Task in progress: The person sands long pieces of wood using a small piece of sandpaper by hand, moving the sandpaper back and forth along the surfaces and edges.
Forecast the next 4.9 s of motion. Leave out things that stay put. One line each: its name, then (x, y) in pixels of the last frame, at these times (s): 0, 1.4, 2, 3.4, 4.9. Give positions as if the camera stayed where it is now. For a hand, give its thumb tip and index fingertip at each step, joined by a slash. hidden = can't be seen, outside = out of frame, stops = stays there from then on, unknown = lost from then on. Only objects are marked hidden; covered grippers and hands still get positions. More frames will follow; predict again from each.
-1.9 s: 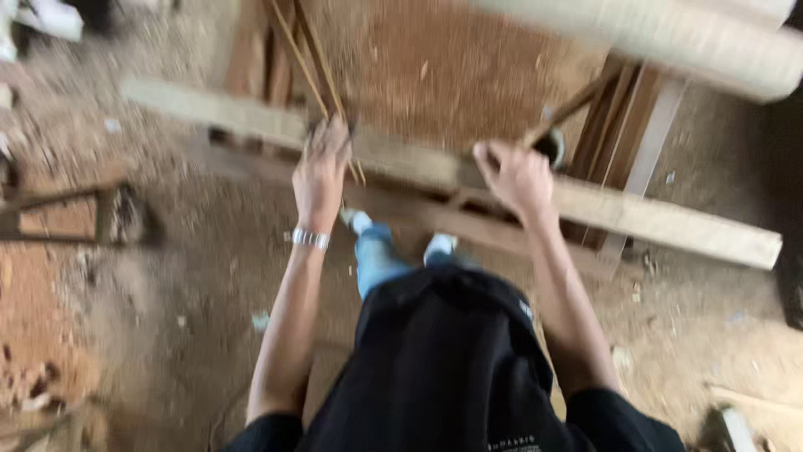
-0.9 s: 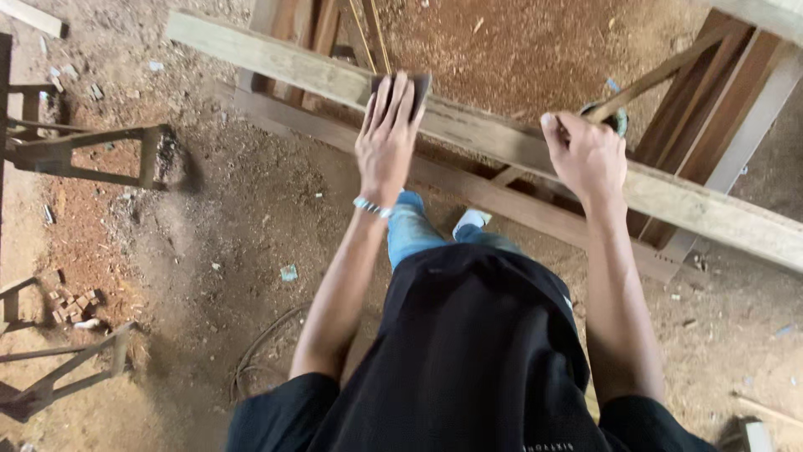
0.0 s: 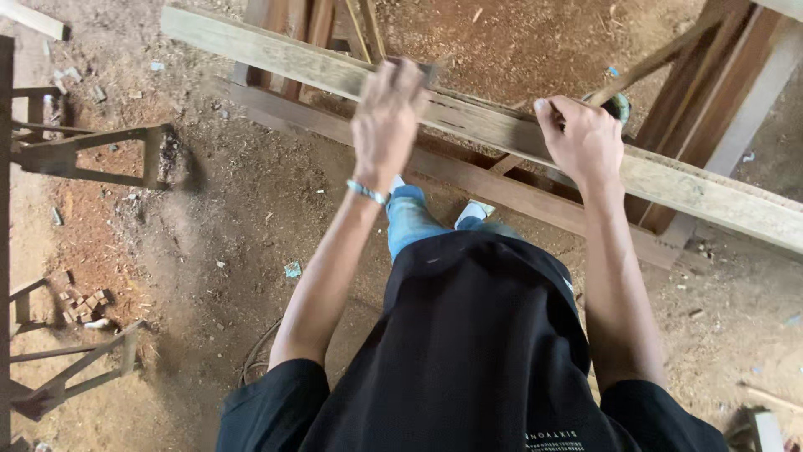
small dark sandpaper piece: (409, 78) (430, 107) (375, 86) (201, 57) (197, 32)
left hand: (420, 96)/(432, 66) (420, 132)/(429, 109) (363, 113)/(382, 94) (223, 79)/(214, 50) (216, 45)/(195, 15)
right hand: (539, 101)/(546, 108) (534, 100)/(541, 110) (519, 103)/(527, 109) (579, 110)/(585, 113) (585, 70)/(594, 71)

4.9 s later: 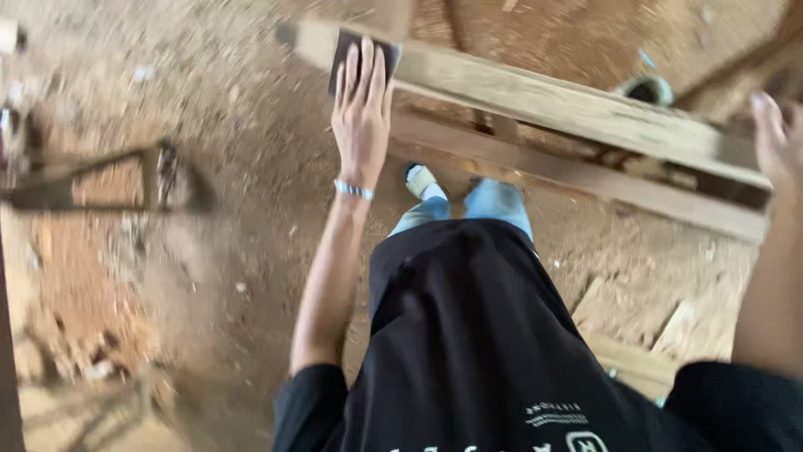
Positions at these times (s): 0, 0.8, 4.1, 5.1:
small dark sandpaper piece: (364, 63) (512, 91) (688, 116) (593, 158)
left hand: (382, 77)/(367, 45) (498, 128)/(525, 106) (687, 124)/(669, 123) (554, 130)/(551, 153)
right hand: (761, 99)/(753, 97) (727, 119)/(724, 130) outside (633, 179)/(622, 144)

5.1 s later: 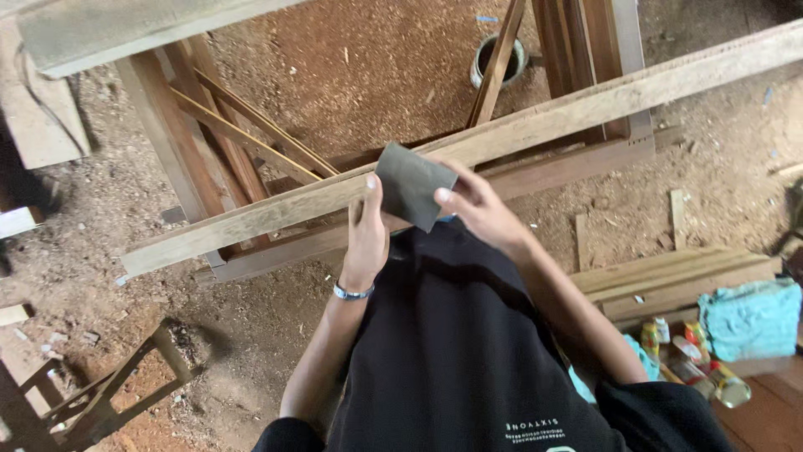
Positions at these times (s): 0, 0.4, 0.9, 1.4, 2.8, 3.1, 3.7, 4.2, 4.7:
small dark sandpaper piece: (414, 185) (393, 179) (369, 185) (354, 196) (478, 126) (431, 147) (433, 149) (538, 118) (617, 128)
left hand: (372, 182)/(396, 191) (361, 179)/(371, 184) (332, 183)/(330, 178) (345, 174)/(348, 186) (374, 186)/(361, 139) (371, 193)/(363, 141) (385, 189)/(369, 144) (400, 186)/(381, 142) (414, 172)/(391, 141)
right hand: (435, 196)/(423, 163) (406, 213)/(390, 158) (379, 195)/(387, 184) (349, 219)/(339, 184) (480, 156)/(456, 122) (427, 177)/(411, 142) (429, 167)/(411, 138) (535, 139)/(521, 106) (598, 140)/(595, 123)

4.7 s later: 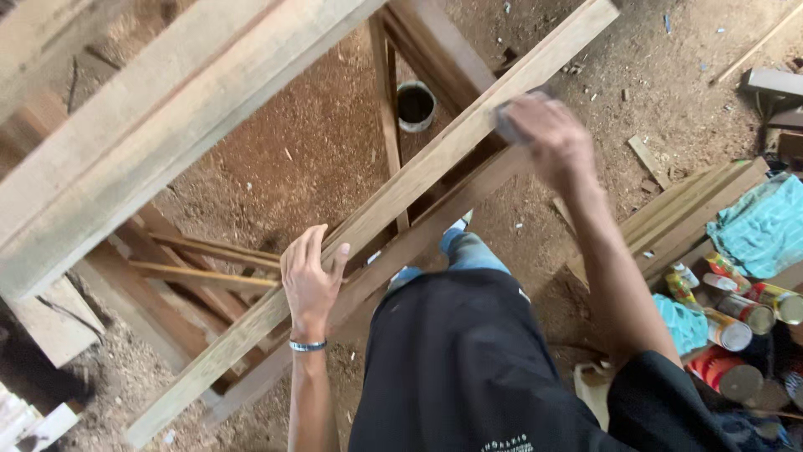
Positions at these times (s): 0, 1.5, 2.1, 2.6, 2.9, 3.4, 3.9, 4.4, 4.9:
small dark sandpaper piece: (519, 116) (571, 32) (530, 63) (521, 76) (468, 143) (409, 184) (389, 181) (383, 176) (384, 199)
left hand: (350, 245)/(323, 223) (422, 194)/(384, 167) (419, 192)/(382, 172) (416, 199)/(373, 177) (414, 200)/(371, 177) (393, 211)/(363, 178) (365, 220)/(345, 193) (366, 230)/(337, 197) (368, 234)/(335, 203)
right hand: (509, 134)/(499, 120) (576, 42)/(557, 33) (541, 83)/(525, 48) (519, 100)/(506, 90) (497, 166)/(456, 134) (435, 203)/(399, 181) (408, 202)/(381, 169) (374, 202)/(371, 161) (383, 224)/(371, 194)

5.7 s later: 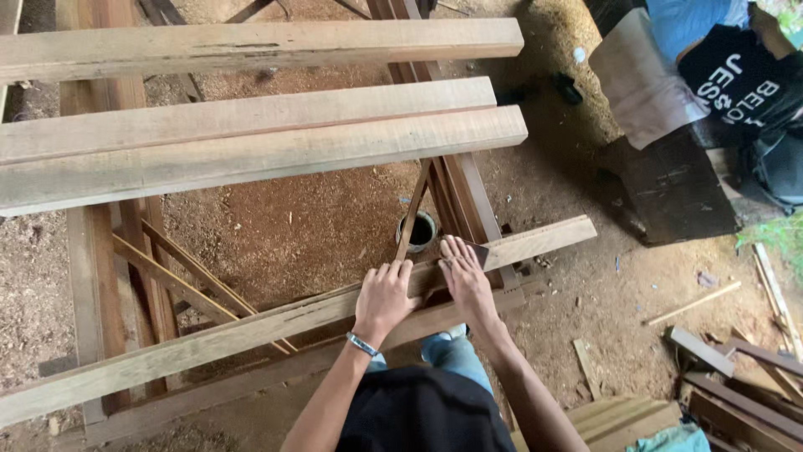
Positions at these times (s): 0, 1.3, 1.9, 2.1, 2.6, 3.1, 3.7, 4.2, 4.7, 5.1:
small dark sandpaper piece: (467, 257) (461, 284) (468, 268) (504, 253) (500, 261) (472, 270) (465, 279) (467, 271) (486, 266) (526, 236)
left hand: (415, 295)/(406, 257) (425, 300)/(409, 261) (422, 297)/(407, 260) (429, 297)/(408, 260) (425, 299)/(405, 265) (418, 297)/(405, 260) (423, 303)/(410, 261) (428, 292)/(420, 258) (444, 294)/(426, 263) (470, 286)/(430, 264)
right hand: (443, 264)/(445, 240) (455, 297)/(446, 273) (462, 291)/(454, 262) (474, 256)/(478, 231) (481, 270)/(485, 245) (463, 279)/(457, 256) (454, 290)/(452, 264) (461, 290)/(452, 268) (473, 286)/(468, 262) (509, 253)/(506, 231)

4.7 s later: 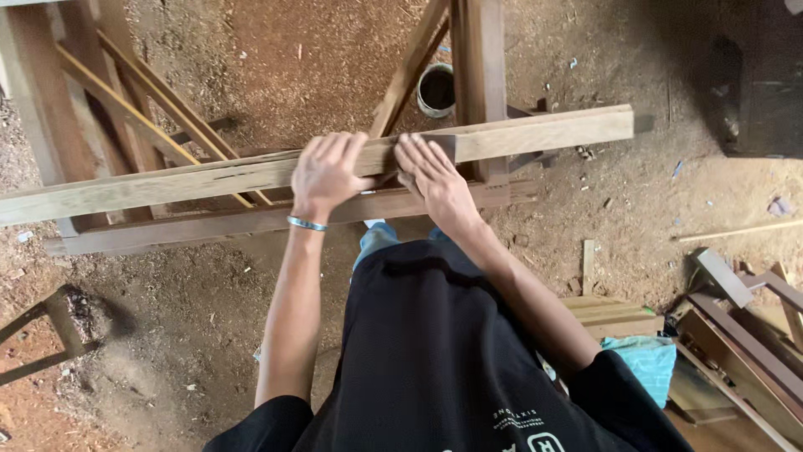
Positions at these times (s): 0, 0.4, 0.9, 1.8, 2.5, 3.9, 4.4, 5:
small dark sandpaper piece: (430, 153) (499, 125) (584, 114) (572, 122) (553, 126) (601, 126) (554, 109) (527, 134)
left hand: (380, 177)/(362, 136) (404, 173)/(366, 138) (338, 75)/(355, 110) (337, 80)/(333, 112) (336, 82)/(330, 118) (317, 91)/(319, 126) stops
right hand: (409, 174)/(407, 143) (470, 144)/(473, 113) (546, 132)/(549, 106) (552, 146)/(547, 124) (537, 140)/(526, 126) (561, 137)/(563, 114) (531, 134)/(518, 108) (499, 154)/(495, 135)

